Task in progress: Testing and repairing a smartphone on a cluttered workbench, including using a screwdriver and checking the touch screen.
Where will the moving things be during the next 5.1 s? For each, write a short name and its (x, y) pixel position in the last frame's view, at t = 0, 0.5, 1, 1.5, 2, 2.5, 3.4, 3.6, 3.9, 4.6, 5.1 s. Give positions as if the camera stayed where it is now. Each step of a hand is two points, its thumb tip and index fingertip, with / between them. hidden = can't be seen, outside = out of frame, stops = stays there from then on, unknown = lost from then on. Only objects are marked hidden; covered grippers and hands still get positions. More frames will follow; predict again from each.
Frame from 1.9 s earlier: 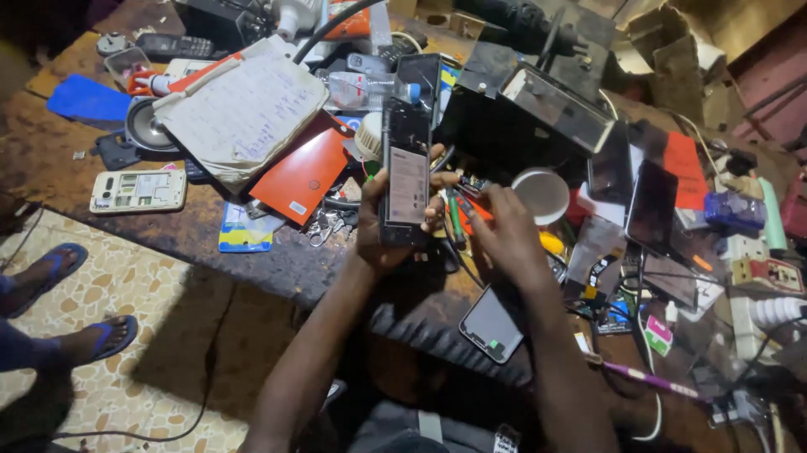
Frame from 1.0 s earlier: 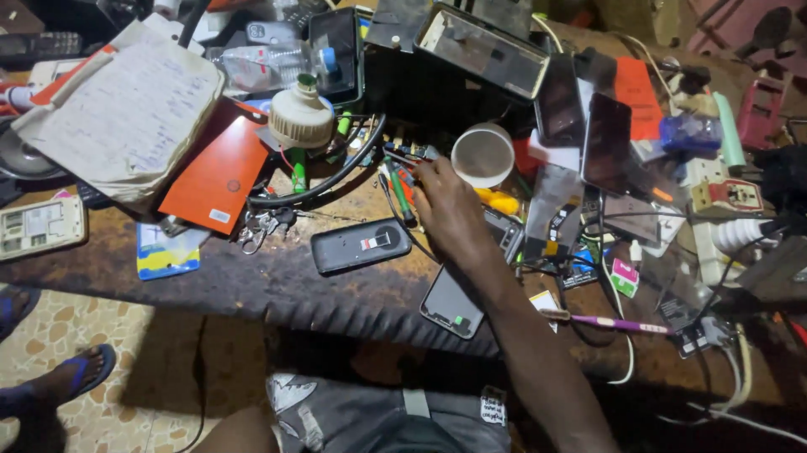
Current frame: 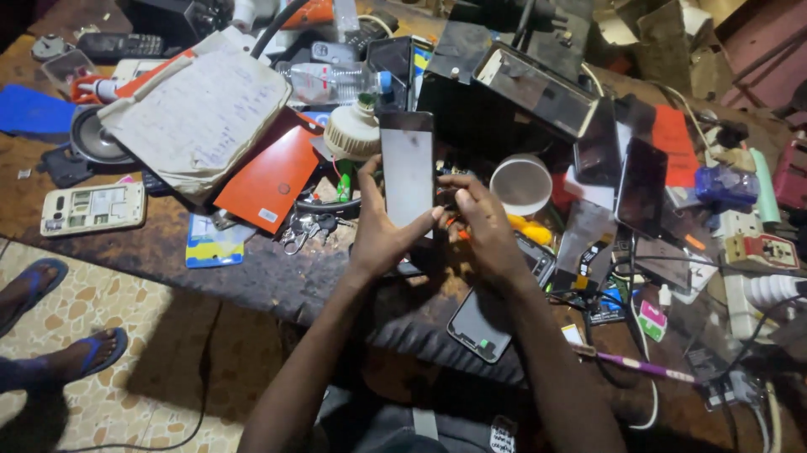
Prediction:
black smartphone with exposed battery: (409, 176) (427, 179) (433, 175) (433, 181) (437, 180) (417, 177) (377, 164) (370, 161) (363, 158) (372, 158) (374, 160)
green-handled screwdriver: hidden hidden hidden hidden hidden hidden (439, 206) (476, 173) (463, 218) (421, 237) (423, 235)
left hand: (442, 213)/(383, 150) (404, 197)/(392, 148) (396, 196)/(402, 143) (379, 197)/(399, 143) (380, 202)/(401, 141) (448, 235)/(394, 142) (349, 176)/(407, 165) (343, 175)/(403, 159) (335, 173)/(397, 158) (346, 175)/(407, 161) (347, 177)/(408, 161)
right hand: (458, 196)/(436, 184) (446, 189)/(437, 174) (464, 186)/(442, 162) (445, 205)/(432, 181) (446, 225)/(438, 185) (451, 201)/(424, 168) (434, 217)/(441, 188) (489, 196)/(487, 175) (481, 219)/(483, 213) (436, 237)/(433, 233) (442, 237)/(437, 231)

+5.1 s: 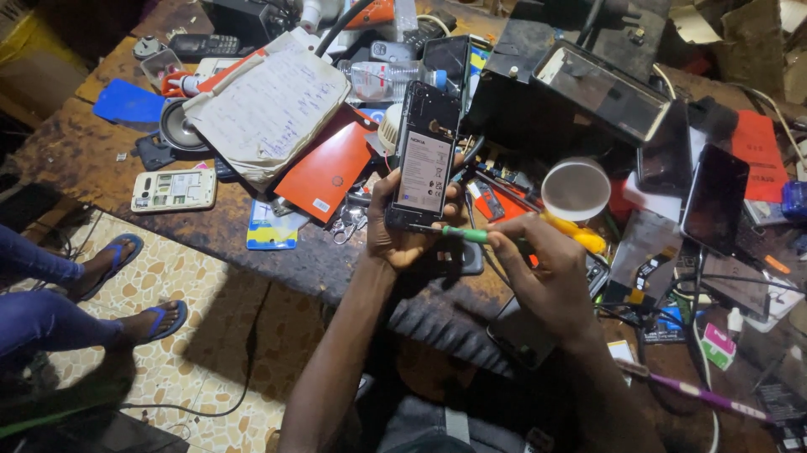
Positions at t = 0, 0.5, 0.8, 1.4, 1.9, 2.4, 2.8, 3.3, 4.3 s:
left hand: (398, 173)/(458, 160) (400, 172)/(458, 161) (397, 171)/(460, 161) (400, 174)/(462, 163) (398, 172)/(460, 161) (412, 177)/(462, 170) (410, 172)/(462, 167) (409, 172)/(450, 175) (411, 168)/(449, 167)

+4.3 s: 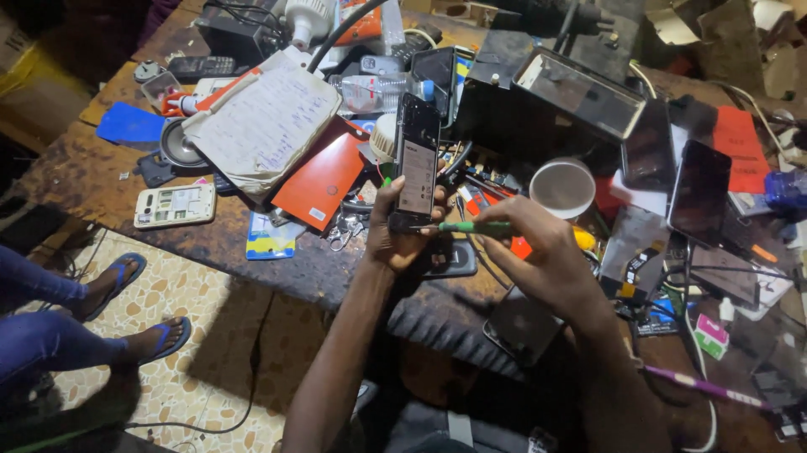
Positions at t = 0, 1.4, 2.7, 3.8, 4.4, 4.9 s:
green-handled screwdriver: (468, 226) (487, 213) (516, 184) (510, 187) (467, 224) (453, 219)
left hand: (403, 175)/(439, 174) (393, 179)/(442, 170) (398, 181)/(454, 169) (399, 182)/(455, 169) (386, 180)/(442, 168) (390, 178)/(447, 172)
right hand: (483, 240)/(475, 220) (494, 226)/(492, 201) (521, 195)/(524, 177) (518, 199)/(520, 182) (478, 236)/(478, 211) (464, 226)/(463, 203)

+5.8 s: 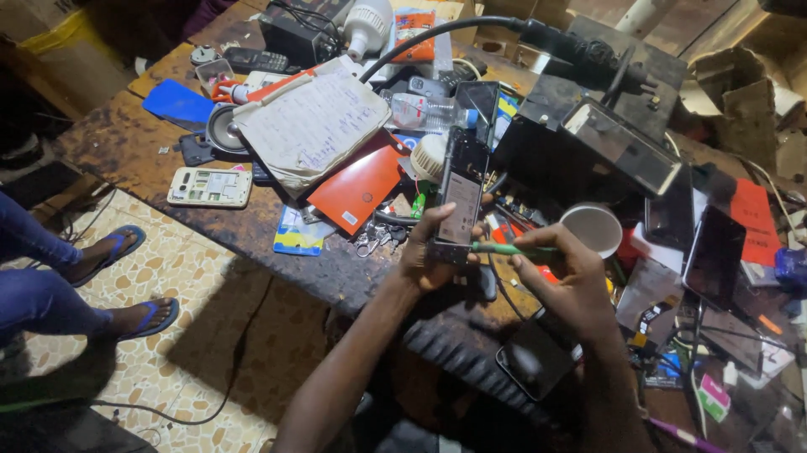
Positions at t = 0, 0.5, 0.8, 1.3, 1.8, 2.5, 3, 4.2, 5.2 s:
black smartphone with exposed battery: (459, 196) (465, 195) (464, 194) (465, 198) (462, 192) (460, 192) (463, 192) (463, 187) (419, 174)
green-handled screwdriver: (499, 249) (502, 261) (503, 265) (504, 262) (493, 263) (496, 263) (506, 263) (570, 230) (507, 271)
left hand: (450, 204)/(486, 198) (462, 201)/(488, 220) (459, 203)/(485, 222) (461, 201)/(490, 224) (462, 212)/(479, 204) (464, 214)/(474, 227) (469, 217)/(477, 222) (491, 233)/(443, 166) (426, 189)/(445, 181)
right hand: (514, 261)/(516, 238) (514, 278)/(508, 268) (512, 279)/(513, 263) (504, 276)/(518, 265) (521, 270)/(521, 273) (518, 270)/(523, 279) (520, 274)/(526, 258) (592, 226)/(587, 227) (511, 272)/(516, 267)

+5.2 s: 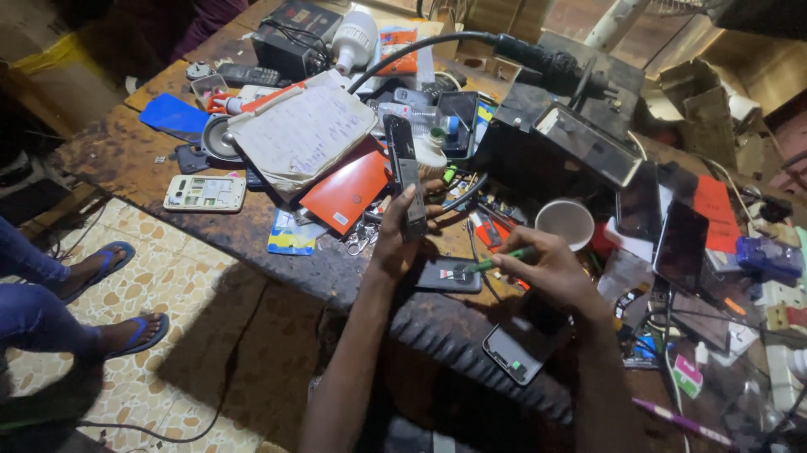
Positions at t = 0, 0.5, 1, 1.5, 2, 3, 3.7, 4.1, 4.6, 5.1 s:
black smartphone with exposed battery: (405, 176) (410, 182) (406, 184) (417, 187) (448, 183) (415, 175) (418, 189) (414, 188) (421, 190) (428, 189)
green-handled screwdriver: (489, 263) (486, 262) (487, 259) (495, 240) (547, 219) (517, 229) (464, 244) (464, 242) (517, 217) (515, 214)
left hand: (411, 190)/(429, 183) (405, 191)/(435, 176) (405, 192)/(433, 176) (407, 190)/(444, 182) (464, 224)/(418, 170) (416, 196)/(436, 184) (410, 189)/(452, 185) (407, 192)/(446, 187) (415, 194)/(460, 187) (419, 193)/(467, 188)
right hand: (493, 263)/(497, 260) (487, 259)/(491, 256) (494, 256)/(497, 252) (507, 243)/(505, 231) (566, 223)/(561, 218) (535, 232)/(521, 218) (470, 247)/(465, 233) (475, 245)/(469, 231) (526, 223)/(525, 209) (522, 221)/(522, 206)

